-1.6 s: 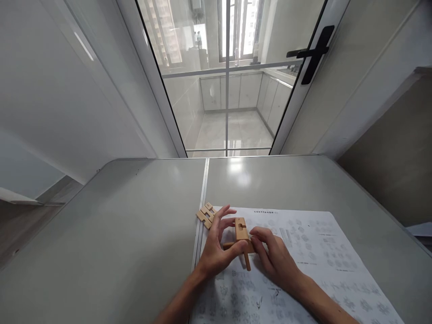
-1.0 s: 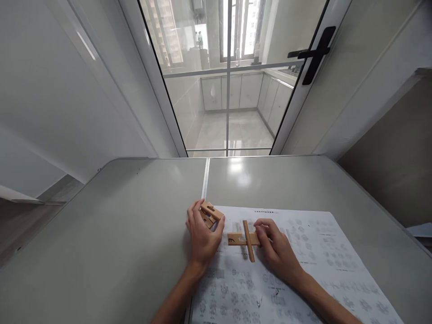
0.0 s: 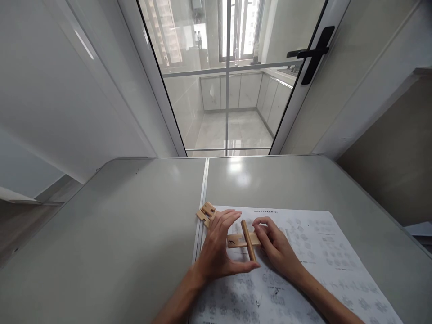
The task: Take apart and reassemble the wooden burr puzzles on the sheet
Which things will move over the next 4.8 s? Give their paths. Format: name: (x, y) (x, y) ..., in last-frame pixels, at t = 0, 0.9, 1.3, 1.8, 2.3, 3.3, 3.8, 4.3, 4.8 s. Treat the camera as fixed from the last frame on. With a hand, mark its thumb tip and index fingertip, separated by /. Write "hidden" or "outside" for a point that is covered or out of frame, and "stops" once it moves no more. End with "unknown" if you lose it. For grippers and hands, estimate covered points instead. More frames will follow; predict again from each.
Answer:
flat wooden slat with oval slot: (248, 240) (229, 224) (224, 220) (236, 229) (235, 231) (222, 218) (219, 224) stops
flat notched wooden slat marked 3: (243, 240) (260, 220) (246, 241) (244, 243) (237, 245) (223, 247) (217, 248) (215, 242) (215, 239)
left hand: (258, 265)/(242, 216) (238, 235)/(223, 205) (231, 226)/(217, 203) (244, 243)/(236, 211) (245, 242)/(239, 217) (229, 229)/(239, 226) (249, 264)/(252, 273) (244, 255)/(247, 265) (241, 246)/(244, 254)
right hand: (257, 226)/(253, 229) (272, 212)/(269, 216) (257, 229)/(254, 234) (254, 231)/(251, 232) (252, 237)/(248, 233) (254, 239)/(248, 236) (252, 239)/(248, 242) stops

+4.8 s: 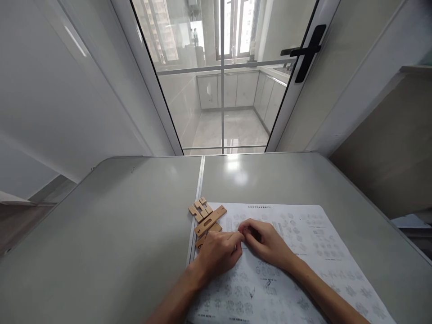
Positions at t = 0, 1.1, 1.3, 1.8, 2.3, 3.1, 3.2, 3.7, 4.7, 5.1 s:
pale notched wooden block: (195, 213) (195, 213) (195, 213) (196, 212) (191, 210) (191, 209) (191, 209) (185, 205) (249, 243) (248, 243)
pale notched wooden block: (200, 209) (200, 209) (200, 209) (201, 207) (197, 205) (196, 204) (196, 204) (191, 200) (256, 240) (255, 240)
pale notched wooden block: (206, 205) (206, 205) (206, 205) (205, 204) (202, 202) (202, 201) (201, 201) (195, 196) (263, 239) (262, 238)
left hand: (235, 241)/(237, 249) (233, 240)/(237, 248) (234, 241)/(241, 247) (209, 209)/(201, 196) (206, 207)/(195, 197) (206, 207)/(195, 195) (206, 207)/(195, 194) (200, 200)/(188, 194) (263, 255)/(264, 228) (261, 257)/(259, 224)
right hand: (245, 234)/(241, 236) (245, 233)/(239, 235) (245, 233)/(239, 235) (245, 233)/(239, 234) (245, 233)/(238, 234) (245, 233)/(238, 234) (245, 233)/(238, 234) (245, 233)/(239, 234) (275, 221)/(270, 223) (275, 229)/(270, 226)

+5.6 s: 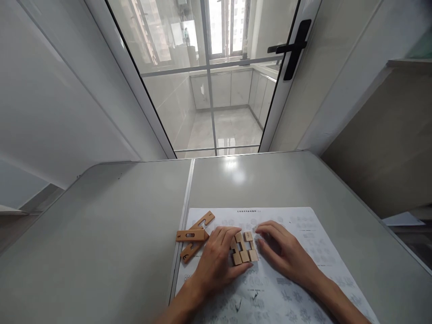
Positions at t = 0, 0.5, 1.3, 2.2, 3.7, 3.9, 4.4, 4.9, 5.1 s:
pale notched wooden block: (236, 253) (235, 253) (236, 253) (235, 253) (218, 238) (222, 236) (239, 241) (243, 241) (247, 245)
pale notched wooden block: (251, 247) (251, 246) (251, 246) (251, 247) (260, 238) (259, 240) (259, 239) (259, 239) (259, 243)
left hand: (246, 264)/(243, 235) (247, 265)/(243, 236) (247, 264)/(243, 235) (251, 265)/(245, 236) (215, 217)/(230, 233) (229, 228)/(235, 225) (244, 242)/(240, 249) (237, 237)/(241, 245) (241, 240)/(244, 249)
right hand: (262, 240)/(256, 237) (261, 242)/(255, 237) (261, 241)/(255, 237) (254, 261)/(249, 234) (257, 249)/(259, 225) (255, 252)/(257, 226) (256, 250)/(257, 223) (255, 250)/(259, 222) (253, 257)/(255, 227)

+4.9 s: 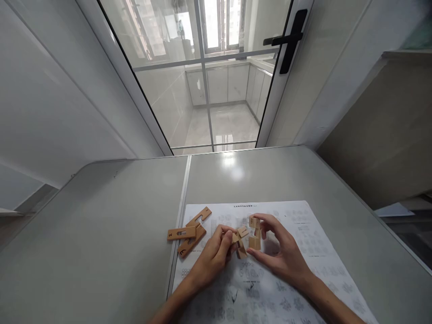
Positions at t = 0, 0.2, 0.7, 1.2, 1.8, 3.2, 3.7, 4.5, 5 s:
pale notched wooden block: (238, 235) (242, 239) (241, 242) (243, 246) (244, 245) (248, 248) (247, 249) (250, 254) (246, 240)
pale notched wooden block: (254, 233) (254, 237) (248, 247) (247, 248) (247, 250) (245, 253) (245, 254) (248, 256) (239, 243)
left hand: (233, 231)/(237, 239) (236, 234)/(240, 243) (240, 238)/(243, 234) (241, 241)/(242, 230) (241, 238)/(241, 230) (245, 245)/(246, 231) (250, 251)/(246, 232) (247, 249)/(248, 229) (236, 233)/(238, 224)
right hand: (250, 244)/(254, 217) (248, 250)/(250, 222) (243, 264)/(244, 229) (242, 264)/(243, 230) (242, 268)/(243, 232) (241, 269)/(242, 237) (242, 268)/(241, 238) (243, 269)/(245, 240) (242, 269)/(247, 226)

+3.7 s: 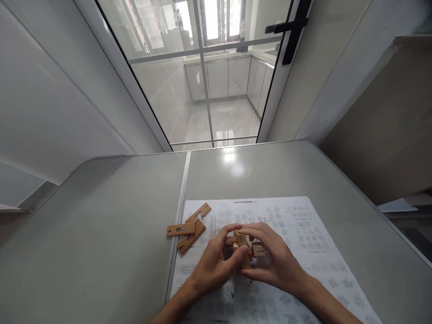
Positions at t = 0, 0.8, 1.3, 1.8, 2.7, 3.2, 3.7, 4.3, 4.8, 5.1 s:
pale notched wooden block: (246, 246) (249, 250) (245, 236) (232, 230) (241, 246) (246, 251) (245, 253) (249, 253) (243, 250) (240, 244)
pale notched wooden block: (239, 252) (239, 252) (239, 252) (245, 245) (258, 248) (256, 252) (253, 252) (249, 253) (242, 242) (242, 240)
pale notched wooden block: (244, 250) (247, 252) (238, 239) (226, 227) (238, 232) (241, 239) (240, 243) (243, 247) (234, 243) (234, 243)
left hand: (249, 247)/(245, 228) (246, 246)/(247, 225) (235, 230)/(237, 221) (226, 220)/(231, 225) (236, 235)/(240, 224) (253, 268)/(244, 220) (244, 265)/(246, 227) (246, 266)/(250, 233) (243, 257)/(241, 226) (243, 249)/(237, 225)
right hand: (241, 264)/(240, 234) (242, 265)/(244, 236) (240, 265)/(246, 223) (246, 246)/(243, 238) (254, 234)/(242, 227) (257, 252)/(238, 235) (250, 260)/(240, 244) (249, 255)/(240, 249) (248, 241)/(239, 238) (239, 255)/(261, 263)

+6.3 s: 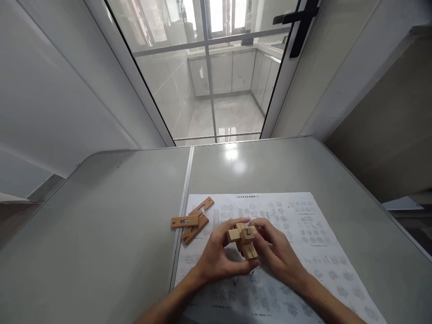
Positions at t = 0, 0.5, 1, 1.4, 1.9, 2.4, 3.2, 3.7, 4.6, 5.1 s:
pale notched wooden block: (248, 246) (249, 254) (249, 251) (286, 195) (295, 195) stops
pale notched wooden block: (248, 234) (250, 244) (251, 245) (283, 200) (293, 201) stops
pale notched wooden block: (239, 234) (240, 245) (241, 247) (290, 195) (299, 197) stops
left hand: (256, 266)/(251, 222) (254, 270)/(255, 228) (252, 264)/(248, 219) (245, 243)/(245, 214) (244, 246)/(252, 221) (245, 247)/(254, 225) (241, 241)/(252, 231) (205, 232)/(196, 208) (200, 230)/(196, 212) (198, 233)/(190, 222)
right hand: (254, 234)/(247, 232) (253, 236)/(258, 253) (252, 229)/(257, 253) (282, 200)/(274, 209) (294, 198)/(293, 205) (292, 197)/(292, 203) (280, 204)/(284, 206) (279, 206)/(283, 207) stops

